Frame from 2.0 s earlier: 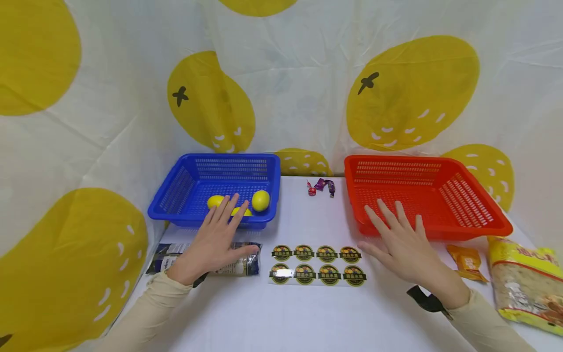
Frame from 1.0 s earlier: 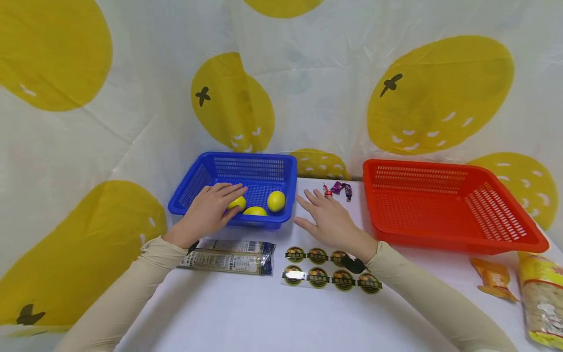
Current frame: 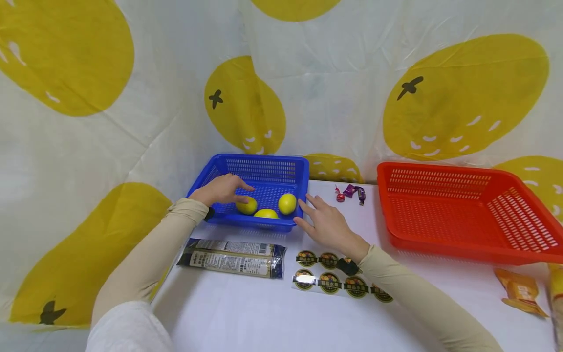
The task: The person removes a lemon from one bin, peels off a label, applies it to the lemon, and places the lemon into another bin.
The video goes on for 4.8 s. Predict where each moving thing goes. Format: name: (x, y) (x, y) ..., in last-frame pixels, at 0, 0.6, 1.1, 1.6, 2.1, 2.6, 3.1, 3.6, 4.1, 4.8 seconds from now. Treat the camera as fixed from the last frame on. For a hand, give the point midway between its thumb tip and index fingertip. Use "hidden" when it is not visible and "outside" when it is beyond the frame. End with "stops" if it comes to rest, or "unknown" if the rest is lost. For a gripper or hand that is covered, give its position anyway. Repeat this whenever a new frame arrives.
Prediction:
yellow lemon: (246, 205) (246, 205) (248, 206) (249, 206) (250, 204) (256, 190) (273, 193) (306, 215) (333, 227) (340, 237)
left hand: (257, 197) (254, 201) (255, 206) (255, 207) (257, 206) (262, 191) (282, 195) (317, 216) (345, 229) (353, 240)
right hand: (303, 212) (303, 211) (302, 212) (302, 212) (302, 212) (307, 213) (328, 222) (346, 222) (348, 227) (350, 237)

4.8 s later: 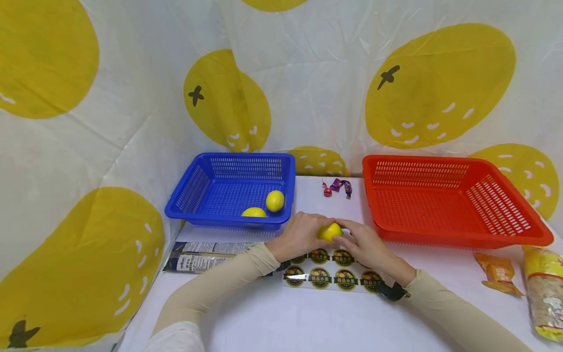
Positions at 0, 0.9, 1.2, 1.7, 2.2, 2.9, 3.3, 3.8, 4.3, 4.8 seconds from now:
left hand: (342, 234) (339, 232) (338, 230) (338, 230) (337, 227) (326, 233) (323, 243) (308, 249) (298, 253) (302, 258)
right hand: (339, 231) (344, 231) (344, 229) (343, 230) (344, 229) (348, 229) (351, 233) (343, 252) (334, 261) (334, 260)

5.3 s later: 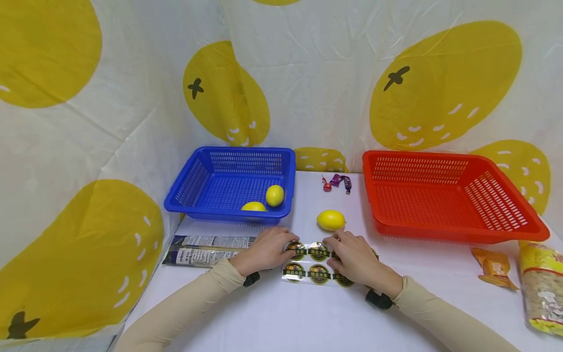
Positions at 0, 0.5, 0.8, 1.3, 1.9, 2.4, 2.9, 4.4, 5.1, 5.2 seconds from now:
left hand: (303, 248) (305, 247) (314, 246) (324, 249) stops
right hand: (333, 255) (331, 253) (332, 254) (334, 248) (335, 250) (334, 250) (334, 250) (335, 248) (341, 223) (340, 223)

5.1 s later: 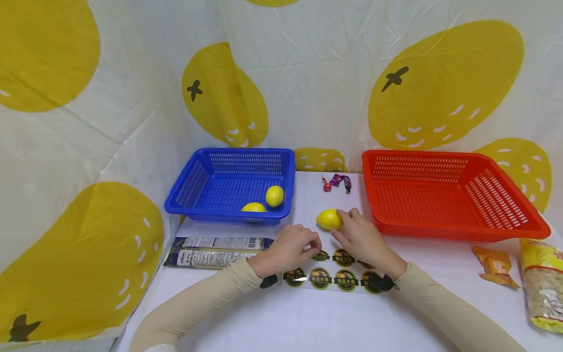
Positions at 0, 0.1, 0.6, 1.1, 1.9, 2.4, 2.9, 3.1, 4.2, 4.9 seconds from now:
yellow lemon: (331, 219) (330, 219) (328, 223) (327, 225) (325, 232) stops
round black and gold label: (320, 255) (320, 256) (321, 252) (321, 248) (323, 233) stops
left hand: (325, 253) (325, 253) (326, 249) (326, 244) (326, 230) (328, 226) (330, 226) (330, 226) (328, 225) (329, 230)
right hand: (341, 223) (340, 222) (334, 224) (334, 225) (329, 233) stops

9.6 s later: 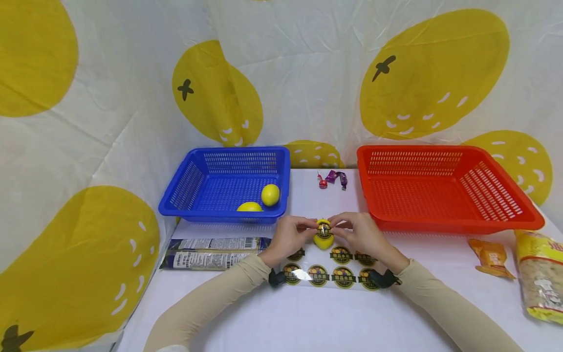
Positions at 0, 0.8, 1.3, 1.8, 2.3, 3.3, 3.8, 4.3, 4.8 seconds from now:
left hand: (324, 229) (324, 226) (324, 227) (326, 227) (326, 228) (334, 234) stops
right hand: (336, 231) (336, 228) (330, 231) (328, 231) (328, 231) (330, 232) (362, 235) (444, 222) (366, 241)

